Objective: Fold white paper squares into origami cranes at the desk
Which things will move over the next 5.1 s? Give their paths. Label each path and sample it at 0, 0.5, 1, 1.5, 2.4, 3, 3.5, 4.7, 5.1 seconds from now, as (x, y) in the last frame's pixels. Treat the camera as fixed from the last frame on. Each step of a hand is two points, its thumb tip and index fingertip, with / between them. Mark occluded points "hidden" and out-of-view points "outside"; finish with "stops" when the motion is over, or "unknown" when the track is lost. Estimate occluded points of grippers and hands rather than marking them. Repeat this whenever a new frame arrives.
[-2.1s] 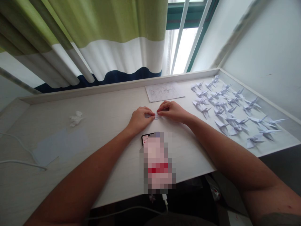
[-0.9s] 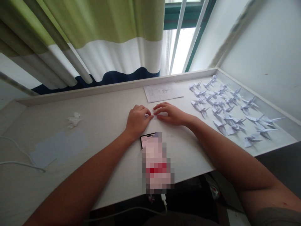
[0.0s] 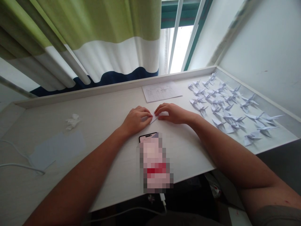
left hand: (152, 118)/(153, 120) (152, 119)/(153, 119) (152, 120)/(154, 122) (152, 118)/(152, 118) (152, 117)/(151, 116) (151, 116)/(152, 114) (152, 116)/(150, 115) (148, 119)/(150, 119) (152, 120)/(151, 122)
right hand: (158, 119)/(154, 119) (155, 119)/(154, 121) (154, 119)/(154, 121) (155, 117)/(155, 119) (158, 115)/(154, 113) (155, 119)/(152, 113) (154, 116)/(154, 118) (153, 119)/(152, 121) (153, 120)/(152, 122)

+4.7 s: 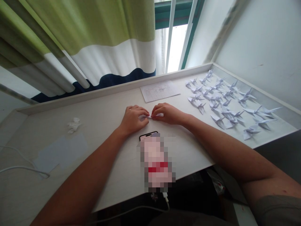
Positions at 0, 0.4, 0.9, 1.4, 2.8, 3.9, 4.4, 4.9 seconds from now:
right hand: (152, 119)/(152, 121) (152, 119)/(152, 121) (153, 116)/(154, 118) (153, 117)/(152, 115) (155, 116)/(151, 119) (155, 119)/(151, 120) (152, 118)/(152, 121) (153, 116)/(152, 118)

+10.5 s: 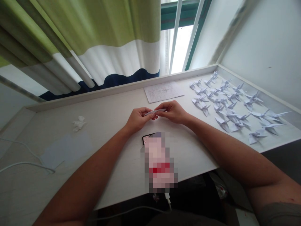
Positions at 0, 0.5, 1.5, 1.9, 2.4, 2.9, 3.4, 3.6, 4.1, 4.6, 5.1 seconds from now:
left hand: (158, 114)/(156, 114) (155, 108)/(153, 109) (159, 112)/(155, 110) (157, 110)/(153, 110) (155, 109)/(153, 110) (154, 110)/(152, 110) (155, 109)/(153, 111) (154, 110)/(153, 111) (154, 108)/(153, 109) (156, 109)/(153, 109) (156, 109)/(151, 109)
right hand: (154, 114)/(153, 113) (155, 111)/(157, 111) (153, 109)/(154, 110) (154, 107)/(155, 109) (154, 107)/(155, 107) (153, 108)/(155, 108) (154, 108)/(156, 108) (154, 109)/(156, 109) (152, 112)/(151, 108) (152, 112)/(151, 108) (153, 111)/(155, 108)

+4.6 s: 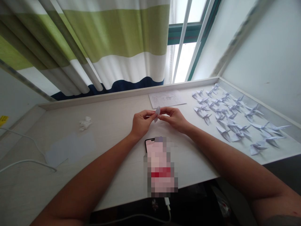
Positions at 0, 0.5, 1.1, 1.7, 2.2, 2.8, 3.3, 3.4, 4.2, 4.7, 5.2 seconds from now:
partly folded white paper crane: (157, 114) (157, 114) (157, 114) (158, 116) (154, 115) (155, 118) (154, 120) stops
right hand: (157, 117)/(155, 113) (157, 116)/(159, 113) (157, 115)/(160, 113) (158, 115)/(160, 116) (156, 120)/(156, 118) (157, 123)/(154, 121) (157, 125)/(154, 123) (156, 125)/(154, 124) (155, 124)/(157, 123) (159, 121)/(156, 121) (159, 123)/(155, 124)

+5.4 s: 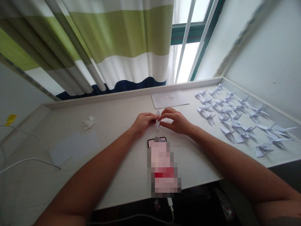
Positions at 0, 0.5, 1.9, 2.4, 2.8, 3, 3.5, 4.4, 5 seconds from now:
partly folded white paper crane: (158, 119) (161, 117) (160, 118) (162, 114) stops
left hand: (161, 116)/(158, 118) (161, 115)/(160, 117) (163, 115)/(161, 119) (163, 117)/(159, 116) (163, 118)/(163, 114) (164, 118)/(165, 113) (161, 113)/(158, 110) (163, 113)/(156, 114) (163, 114)/(157, 114)
right hand: (159, 123)/(158, 123) (160, 115)/(164, 117) (160, 116)/(160, 112) (162, 114)/(164, 110) (163, 113)/(165, 108) (163, 113)/(165, 108) (164, 111)/(165, 108) (161, 113)/(163, 108) (163, 112)/(162, 111)

